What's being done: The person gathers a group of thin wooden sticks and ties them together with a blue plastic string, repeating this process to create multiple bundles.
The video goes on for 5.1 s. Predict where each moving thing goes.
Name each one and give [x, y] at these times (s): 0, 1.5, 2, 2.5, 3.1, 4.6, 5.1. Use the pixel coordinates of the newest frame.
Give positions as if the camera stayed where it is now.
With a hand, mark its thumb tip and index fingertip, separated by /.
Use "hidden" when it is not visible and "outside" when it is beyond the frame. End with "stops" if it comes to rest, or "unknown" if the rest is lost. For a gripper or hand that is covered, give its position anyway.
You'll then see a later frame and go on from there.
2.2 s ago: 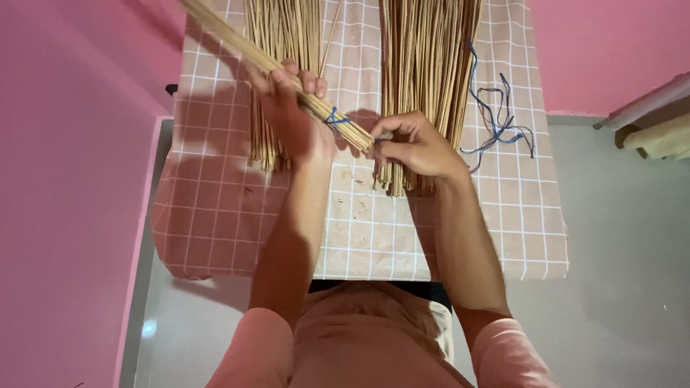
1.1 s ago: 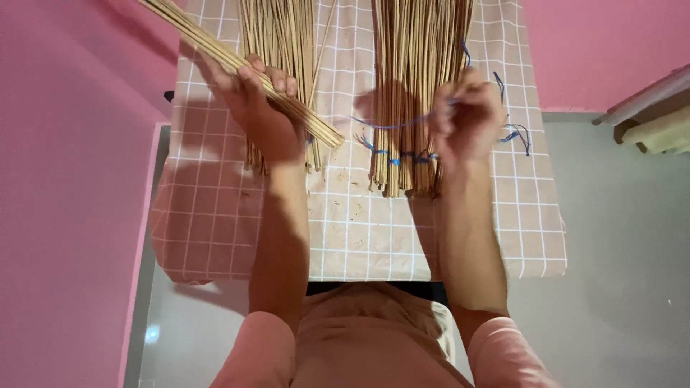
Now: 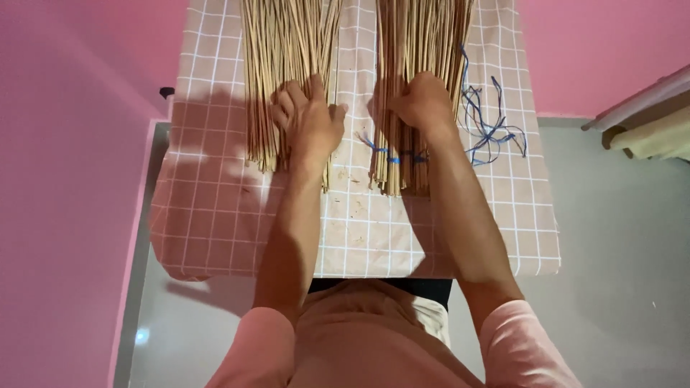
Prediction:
bundle of thin wooden sticks: [399, 86] [391, 85] [359, 83] [358, 85] [360, 85] [277, 63] [293, 70]
blue plastic string: [392, 160] [398, 142] [371, 131] [369, 131] [372, 132] [506, 97] hidden
left hand: [343, 109]/[314, 74] [390, 94]/[405, 83] [363, 82]/[375, 82] [360, 83]/[367, 59] [360, 80]/[378, 57] [288, 78]/[266, 59] [303, 96]/[299, 91]
right hand: [390, 106]/[407, 105] [411, 75]/[405, 75] [387, 135]/[380, 124] [384, 135]/[381, 126] [385, 133]/[389, 132] [509, 78]/[506, 73] [404, 114]/[411, 111]

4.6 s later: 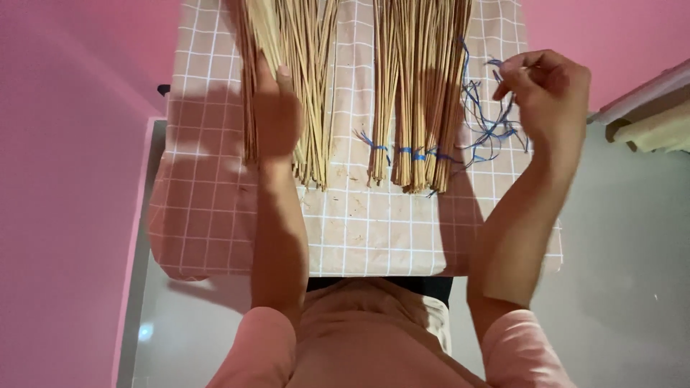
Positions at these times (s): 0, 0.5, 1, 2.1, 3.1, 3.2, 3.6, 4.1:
bundle of thin wooden sticks: [270, 59] [286, 66] hidden hidden hidden hidden hidden hidden
bundle of thin wooden sticks: [383, 86] [383, 86] [384, 73] [357, 69] [358, 71] [353, 70] [277, 53] [295, 57]
blue plastic string: [374, 144] [374, 144] [380, 124] [365, 112] [372, 110] [367, 114] [346, 136] [492, 88]
left hand: [281, 74]/[259, 55] [298, 93]/[293, 87] [338, 86]/[319, 62] [363, 76]/[369, 60] [364, 75]/[378, 64] [354, 76]/[371, 69] [282, 60]/[303, 58] [302, 83]/[289, 79]
right hand: [508, 72]/[505, 67] [401, 109]/[408, 106] [374, 97]/[379, 104] [379, 121]/[374, 109] [384, 111]/[387, 111] [382, 110]/[382, 112] [368, 165]/[360, 167] [505, 76]/[502, 78]

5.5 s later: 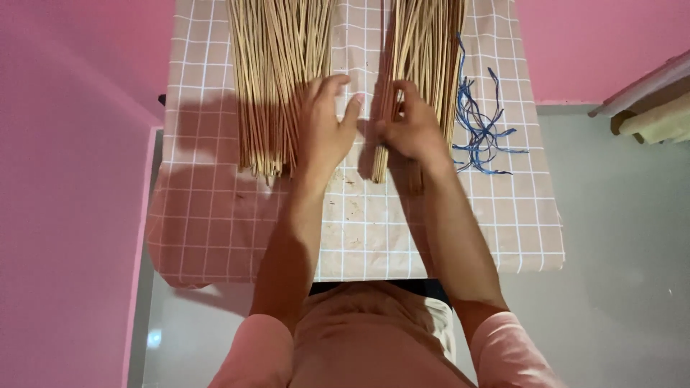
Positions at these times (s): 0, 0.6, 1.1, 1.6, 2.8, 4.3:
bundle of thin wooden sticks: [391, 86] [385, 75] [366, 75] [370, 74] [278, 58] [240, 83]
bundle of thin wooden sticks: hidden hidden hidden hidden [419, 87] [403, 93]
left hand: [361, 97]/[347, 78] [380, 98]/[392, 94] [355, 82]/[359, 70] [362, 87]/[361, 66] [280, 64]/[299, 46] [252, 100]/[227, 93]
right hand: [379, 126]/[395, 81] [385, 95]/[406, 47] [379, 124]/[373, 117] [378, 125]/[377, 116] [406, 147]/[411, 147] [393, 129]/[419, 89]

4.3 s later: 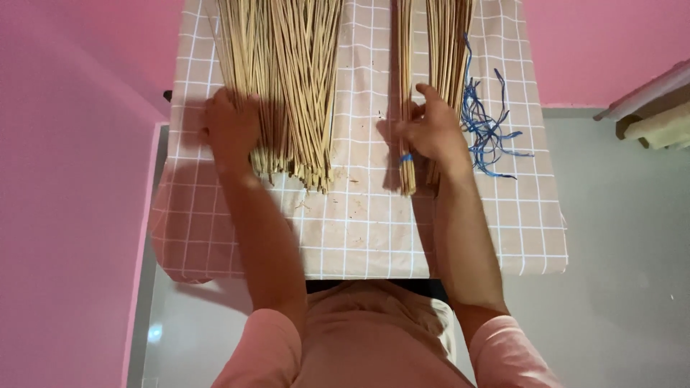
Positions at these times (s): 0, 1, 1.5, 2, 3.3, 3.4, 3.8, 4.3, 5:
bundle of thin wooden sticks: [405, 92] [388, 84] [363, 82] [361, 82] [210, 71] [205, 74] [227, 89] [225, 88] hidden
bundle of thin wooden sticks: [442, 86] [442, 86] [442, 86] [442, 86] [442, 86] [442, 86] [442, 86] [438, 91] [416, 87]
blue plastic string: [406, 158] [375, 140] [362, 129] [365, 128] [479, 95] [498, 95] [481, 109] hidden hidden
blue plastic string: hidden hidden hidden hidden [430, 156] [430, 156] [430, 156] [432, 155] [411, 144]
left hand: [254, 98]/[229, 91] [385, 103]/[397, 97] [369, 89]/[357, 69] [369, 88]/[356, 65] [226, 81]/[233, 89] [219, 90]/[223, 98] [240, 108]/[235, 100] [238, 100]/[218, 101] [319, 67]/[330, 76]
right hand: [394, 128]/[421, 87] [385, 96]/[401, 57] [382, 131]/[375, 121] [376, 131]/[375, 118] [495, 78]/[493, 82] [517, 72]/[513, 77] [487, 95]/[487, 93] [426, 121]/[440, 102] [412, 114]/[418, 67]

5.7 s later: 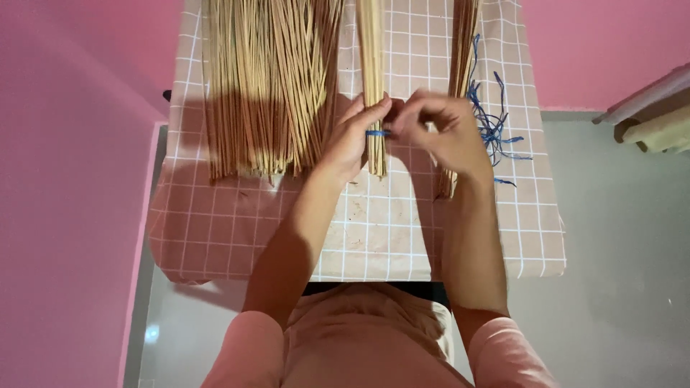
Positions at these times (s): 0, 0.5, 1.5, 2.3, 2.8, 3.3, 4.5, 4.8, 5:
bundle of thin wooden sticks: [373, 84] [367, 82] [304, 69] [256, 76] hidden hidden hidden hidden hidden
bundle of thin wooden sticks: [458, 86] [458, 86] [458, 86] [452, 87] [436, 88] [412, 87] [374, 72] stops
blue plastic string: [376, 133] [374, 126] [413, 129] hidden hidden hidden hidden hidden hidden
blue plastic string: [446, 161] [446, 161] [446, 161] [448, 163] [444, 145] [406, 143] [376, 122] [374, 123] [371, 121]
left hand: [387, 100]/[397, 96] [378, 96]/[384, 90] [316, 70]/[339, 73] [266, 102]/[254, 102] [279, 83]/[247, 75] [410, 120]/[415, 122] [374, 95]/[388, 95] [372, 95]/[385, 87] [370, 92]/[384, 82]
right hand: [401, 119]/[397, 116] [385, 129]/[382, 118] [466, 126]/[461, 123] [441, 135]/[462, 121] [437, 112]/[436, 109] [414, 96]/[410, 95] [415, 121]/[405, 114] [386, 132]/[383, 118] [380, 129]/[383, 118]

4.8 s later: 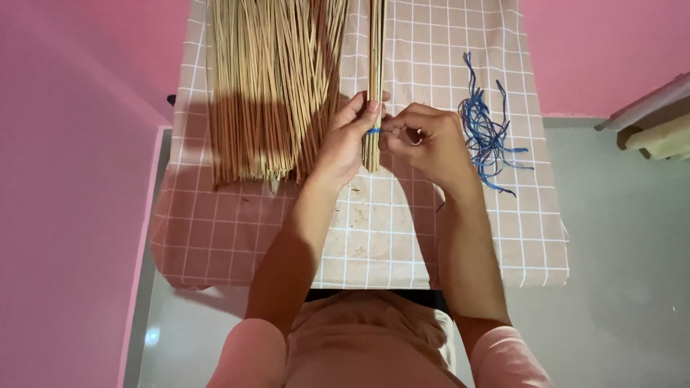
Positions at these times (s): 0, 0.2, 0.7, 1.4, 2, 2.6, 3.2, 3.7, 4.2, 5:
bundle of thin wooden sticks: [375, 84] [373, 82] [365, 84] [295, 73] [284, 73] [256, 93] [255, 89] hidden hidden hidden
blue plastic string: [376, 130] [373, 128] [373, 124] [383, 118] [472, 114] hidden hidden hidden hidden hidden
handful of loose wooden sticks: hidden hidden hidden hidden hidden hidden hidden [322, 101] [312, 102] [320, 82]
left hand: [375, 103]/[387, 96] [373, 100]/[387, 91] [367, 96]/[384, 93] [299, 76]/[321, 77] [289, 65]/[300, 54] [266, 106]/[257, 110] [273, 103]/[258, 106] [272, 91]/[252, 83] [299, 89]/[291, 83] [286, 79]/[294, 106]
right hand: [388, 140]/[385, 125] [382, 137]/[386, 126] [389, 121]/[393, 123] [434, 114]/[427, 113] [473, 91]/[489, 83] [452, 95]/[452, 90] [456, 91]/[456, 86] [366, 124]/[363, 121] [309, 103]/[318, 106] [314, 93]/[313, 104]

